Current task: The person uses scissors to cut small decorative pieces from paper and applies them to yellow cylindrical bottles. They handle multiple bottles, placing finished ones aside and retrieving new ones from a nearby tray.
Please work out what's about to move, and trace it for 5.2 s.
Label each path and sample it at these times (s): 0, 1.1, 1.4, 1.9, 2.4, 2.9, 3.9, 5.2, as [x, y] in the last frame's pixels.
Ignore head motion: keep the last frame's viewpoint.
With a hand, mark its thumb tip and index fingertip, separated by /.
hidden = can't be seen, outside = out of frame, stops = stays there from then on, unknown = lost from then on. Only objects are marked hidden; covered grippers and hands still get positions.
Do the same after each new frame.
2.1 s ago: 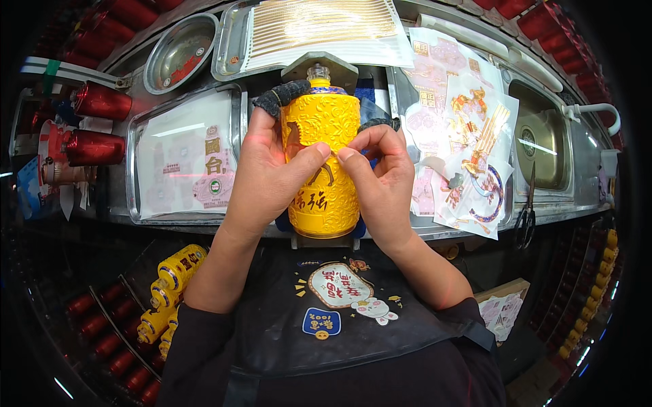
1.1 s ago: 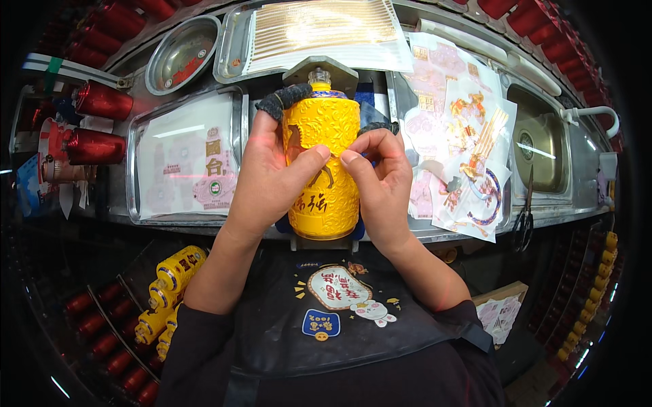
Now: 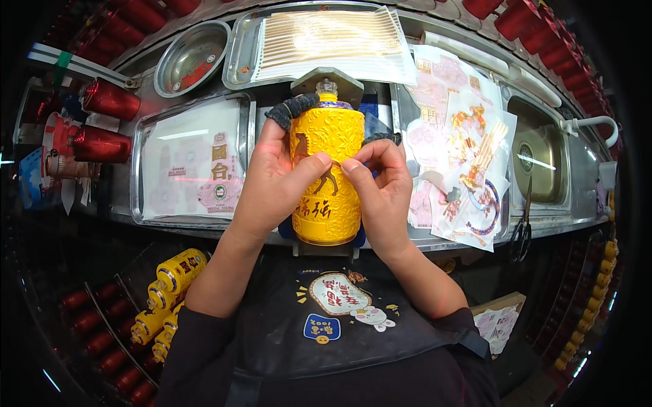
red lettered decal: [195, 74] [195, 74] [195, 74] [195, 74] [195, 74] [195, 74] [205, 73] [175, 58]
left hand: [326, 155]/[315, 105] [330, 158]/[317, 108] [337, 159]/[321, 106] [339, 156]/[318, 105] [346, 155]/[323, 101] [347, 158]/[323, 104] [184, 79]/[186, 64] [169, 56]/[175, 27]
right hand: [345, 164]/[356, 160] [344, 166]/[357, 161] [343, 166]/[359, 164] [352, 163]/[366, 158] [360, 159]/[372, 158] [360, 161]/[372, 159] [433, 174]/[430, 167] [442, 173]/[444, 166]

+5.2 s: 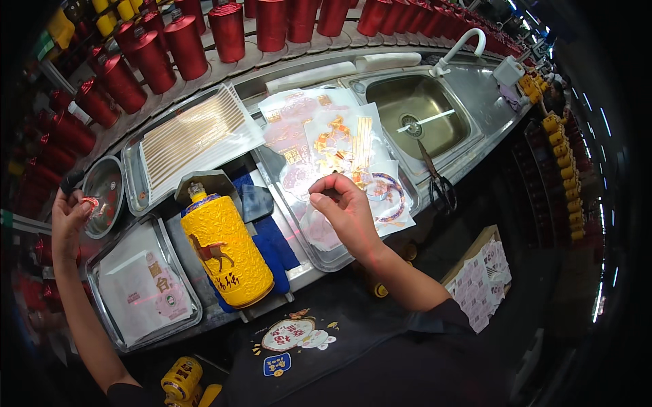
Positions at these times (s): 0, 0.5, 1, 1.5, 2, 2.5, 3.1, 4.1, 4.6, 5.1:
red lettered decal: [90, 205] [105, 192] [101, 212] [113, 258] [125, 273] [128, 282] [128, 282] [129, 283] stops
left hand: [85, 205]/[80, 177] [92, 188]/[87, 157] [86, 210]/[82, 190] [102, 263]/[95, 254] [121, 286]/[108, 282] [103, 275]/[102, 269] [114, 277]/[105, 266] [119, 263]/[113, 255] [116, 250]/[115, 258] [119, 261]/[113, 260]
right hand: [311, 198]/[312, 192] [412, 149]/[412, 144] [389, 163]/[385, 156] [179, 246]/[167, 236] [158, 287]/[142, 290] [151, 271]/[141, 272] [167, 261]/[146, 251] [120, 239]/[122, 238] [121, 248]/[122, 247] [136, 264]/[128, 254]

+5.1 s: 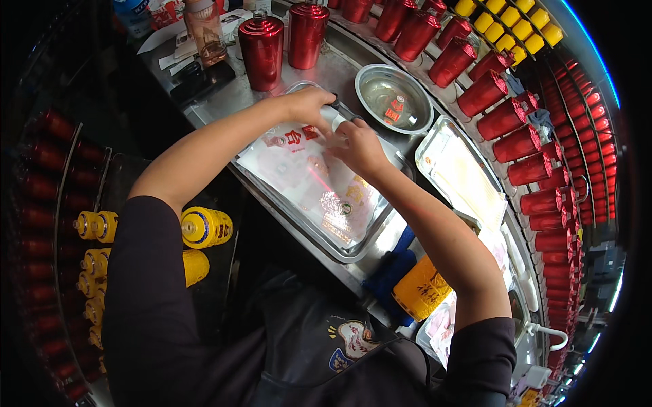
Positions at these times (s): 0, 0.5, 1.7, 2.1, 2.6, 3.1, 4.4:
red lettered decal: [295, 136] [288, 139] [250, 36] [505, 75] [557, 146] [558, 174] [534, 234]
white backing paper sheet: [302, 163] [288, 162] [263, 44] [519, 101] [560, 156] [563, 184] [534, 240]
left hand: [327, 126]/[322, 116] [308, 134]/[309, 124] [238, 3]/outside [503, 33]/[495, 29] [561, 126]/[555, 121] [558, 150]/[554, 142] [530, 223]/[530, 214]
right hand: [332, 149]/[339, 135] [324, 155]/[334, 145] [314, 172]/[331, 144] [354, 156]/[360, 150] [471, 306]/[471, 304] [463, 328]/[461, 325] [455, 332]/[452, 329]

